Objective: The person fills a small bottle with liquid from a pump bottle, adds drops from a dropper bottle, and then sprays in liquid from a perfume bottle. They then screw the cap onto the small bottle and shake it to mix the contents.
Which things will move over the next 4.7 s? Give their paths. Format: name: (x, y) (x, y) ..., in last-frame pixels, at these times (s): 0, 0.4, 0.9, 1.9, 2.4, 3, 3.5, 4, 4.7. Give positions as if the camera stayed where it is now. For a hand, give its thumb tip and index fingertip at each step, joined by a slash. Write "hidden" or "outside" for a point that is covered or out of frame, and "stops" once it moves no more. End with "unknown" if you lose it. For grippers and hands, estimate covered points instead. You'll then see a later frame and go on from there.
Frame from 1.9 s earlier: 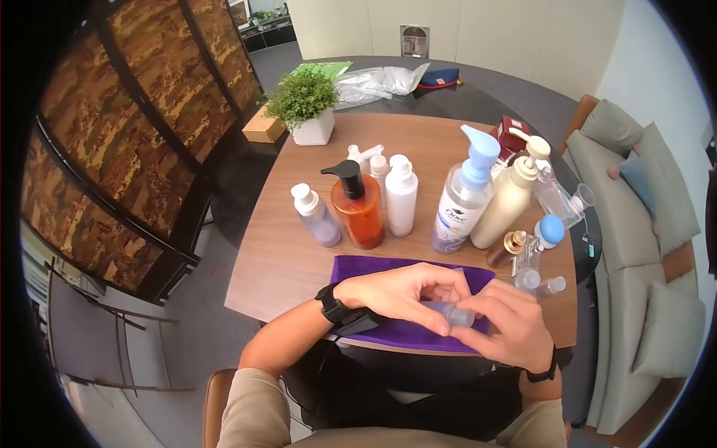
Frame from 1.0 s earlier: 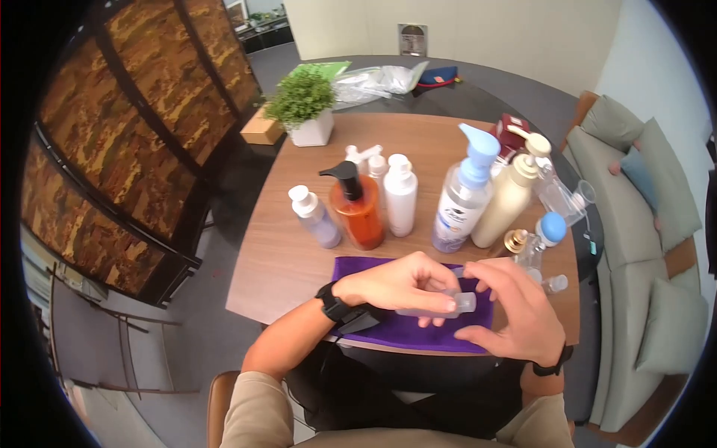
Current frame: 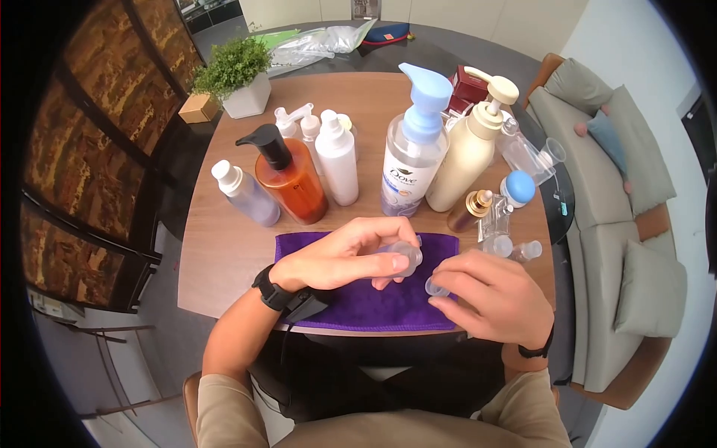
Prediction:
small frosted plastic bottle: (394, 258) (393, 259) (394, 258) (368, 311) (342, 311) (321, 293) (293, 300) (282, 311) (277, 296)
small clear bottle cap: (436, 287) (463, 295) (474, 293) (474, 293) (474, 293) (474, 293) hidden hidden hidden
Dove bottle with blue pump: (411, 159) (411, 159) (411, 159) (411, 159) (411, 155) (483, 203) (385, 310) (402, 314) (396, 312)
left hand: (408, 263)/(411, 262) (412, 279)/(418, 261) (410, 279)/(417, 258) (391, 340)/(387, 297) (362, 333)/(362, 301) (345, 316)/(342, 280) (319, 328)/(306, 267) (318, 356)/(291, 279) (316, 326)/(286, 257)
right hand: (439, 300)/(443, 286) (463, 309)/(471, 297) (476, 305)/(492, 295) (511, 247)/(518, 195) (426, 89)/(430, 48) (551, 169)/(558, 80) (317, 361)/(324, 296) (298, 349)/(322, 283) (299, 329)/(334, 260)

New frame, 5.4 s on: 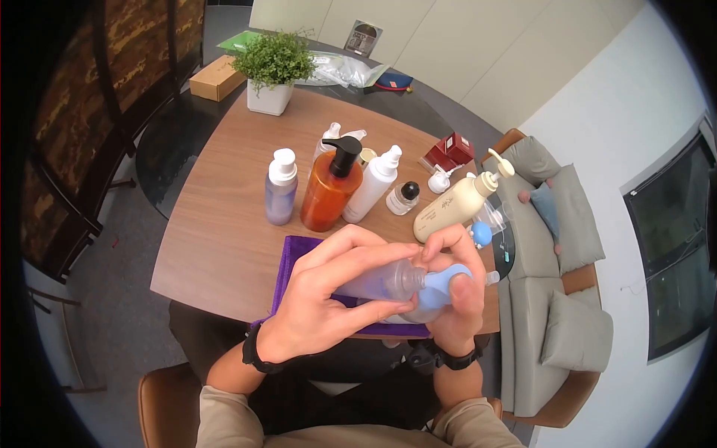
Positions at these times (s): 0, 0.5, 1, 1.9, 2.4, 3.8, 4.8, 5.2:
Dove bottle with blue pump: (426, 304) (414, 306) (408, 310) (415, 308) (414, 310) stops
left hand: (403, 306)/(414, 249) (395, 305)/(407, 249) (392, 309)/(400, 250) (401, 306)/(405, 247) (392, 306)/(395, 248) (396, 312)/(403, 256) stops
right hand: (451, 275)/(435, 251) (440, 278)/(427, 249) (423, 284)/(417, 262) (440, 284)/(418, 259) (440, 288)/(408, 267) (440, 288)/(423, 253) (447, 293)/(421, 262) (441, 293)/(421, 264)

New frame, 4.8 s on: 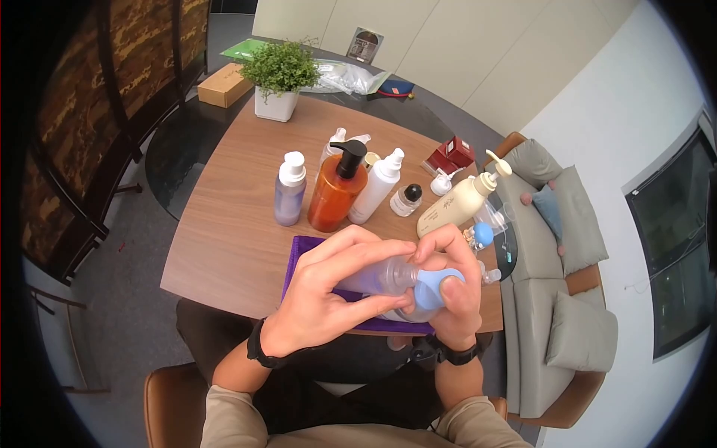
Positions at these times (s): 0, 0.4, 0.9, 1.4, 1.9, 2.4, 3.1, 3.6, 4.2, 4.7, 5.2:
small frosted plastic bottle: (375, 278) (376, 279) (377, 279) (376, 279) (374, 280) (360, 272) (343, 261) (356, 274) (350, 279) stops
Dove bottle with blue pump: (419, 304) (418, 305) (420, 305) (417, 307) (416, 308) (417, 310) (413, 303) (435, 208) (429, 210) (423, 219) (417, 221)
right hand: (448, 280)/(423, 254) (442, 281)/(423, 255) (447, 281)/(428, 257) (439, 286)/(434, 262) (446, 290)/(435, 260) (443, 288)/(440, 259) (463, 317)/(438, 270) (453, 155)/(458, 161) (440, 161)/(453, 146) (410, 196)/(417, 149) (435, 184)/(446, 141)

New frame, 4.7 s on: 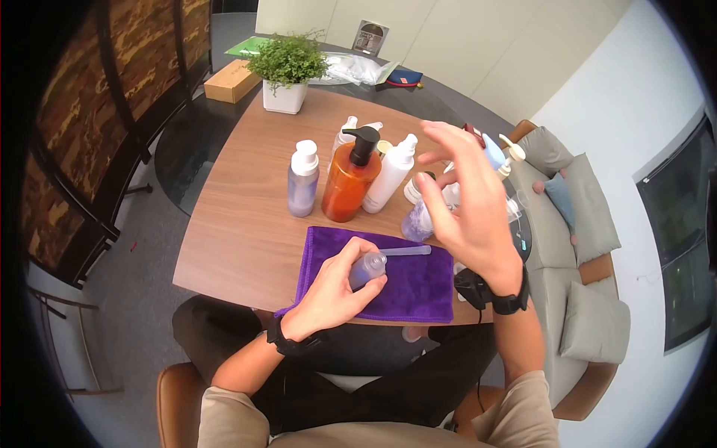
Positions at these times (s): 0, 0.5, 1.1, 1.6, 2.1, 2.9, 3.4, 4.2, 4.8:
small frosted plastic bottle: (366, 269) (367, 269) (367, 269) (366, 270) (366, 269) (361, 268) (351, 270) (359, 282) (355, 280)
white spray bottle: (391, 175) (391, 175) (391, 175) (391, 175) (391, 175) (422, 246) (400, 273) (397, 283) (396, 284)
right hand: (425, 181)/(431, 133) (450, 168)/(460, 124) (462, 194)/(467, 155) (444, 182)/(444, 145) (409, 172)/(409, 137) (456, 238)/(465, 210) (388, 281)/(387, 255) (406, 262)/(367, 266) (407, 264)/(362, 260)

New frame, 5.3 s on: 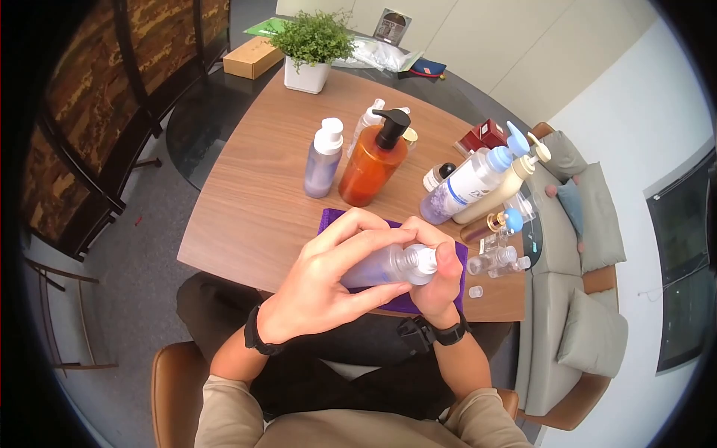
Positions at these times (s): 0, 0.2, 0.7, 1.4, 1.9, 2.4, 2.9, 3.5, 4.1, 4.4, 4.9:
small frosted plastic bottle: (379, 267) (380, 267) (365, 246) (390, 265) (375, 258) (385, 279) (348, 238) (323, 218) (318, 215) (309, 212) (320, 225)
white spray bottle: (418, 265) (418, 264) (414, 261) (419, 262) (415, 270) (420, 281) (438, 236) (411, 177) (417, 168) stops
orange bottle with black pump: (372, 162) (372, 162) (372, 162) (372, 162) (372, 162) (372, 162) (372, 162) (372, 162) (372, 162) (370, 168) (420, 217)
left hand: (397, 291)/(409, 235) (399, 289)/(408, 235) (402, 264)/(386, 223) (423, 288)/(414, 230) (398, 278)/(395, 232) (401, 304)/(413, 247) (380, 255)/(374, 207) (357, 227)/(348, 191) (352, 225)/(344, 189) (344, 222)/(328, 180) (355, 239)/(331, 196)
right hand: (447, 247)/(392, 250) (455, 247)/(394, 249) (455, 245)/(426, 225) (426, 249)/(446, 242) (463, 239)/(392, 256) (432, 264)/(380, 259) (485, 219)/(425, 211) (413, 147)/(418, 139) (386, 153)/(399, 106) (392, 148)/(393, 115) (472, 205)/(490, 165)

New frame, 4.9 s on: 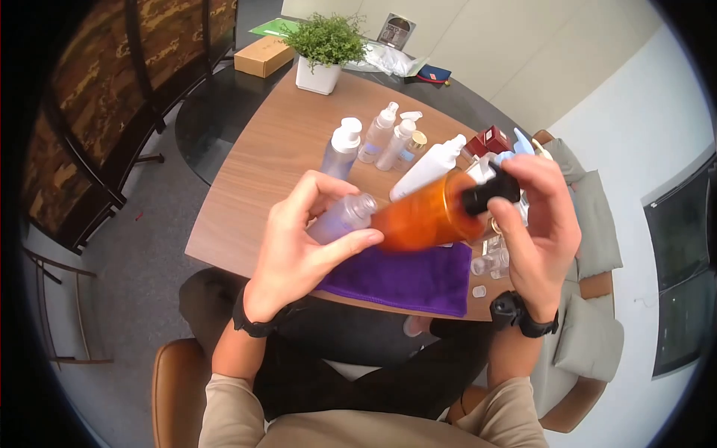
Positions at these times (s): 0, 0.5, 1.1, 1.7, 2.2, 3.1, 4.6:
small frosted plastic bottle: (341, 220) (422, 244) (432, 242) (428, 242) stops
orange bottle with black pump: (435, 215) (457, 269) stops
left hand: (375, 234)/(351, 192) (443, 272)/(442, 225) (450, 273)/(446, 222) (445, 272)/(442, 222) (443, 272)/(443, 223) stops
right hand: (486, 203)/(504, 167) (470, 259)/(477, 238) (465, 246)/(462, 235) (459, 248)/(459, 233) (461, 249)/(461, 234) (463, 249)/(463, 236) (467, 249)/(460, 234)

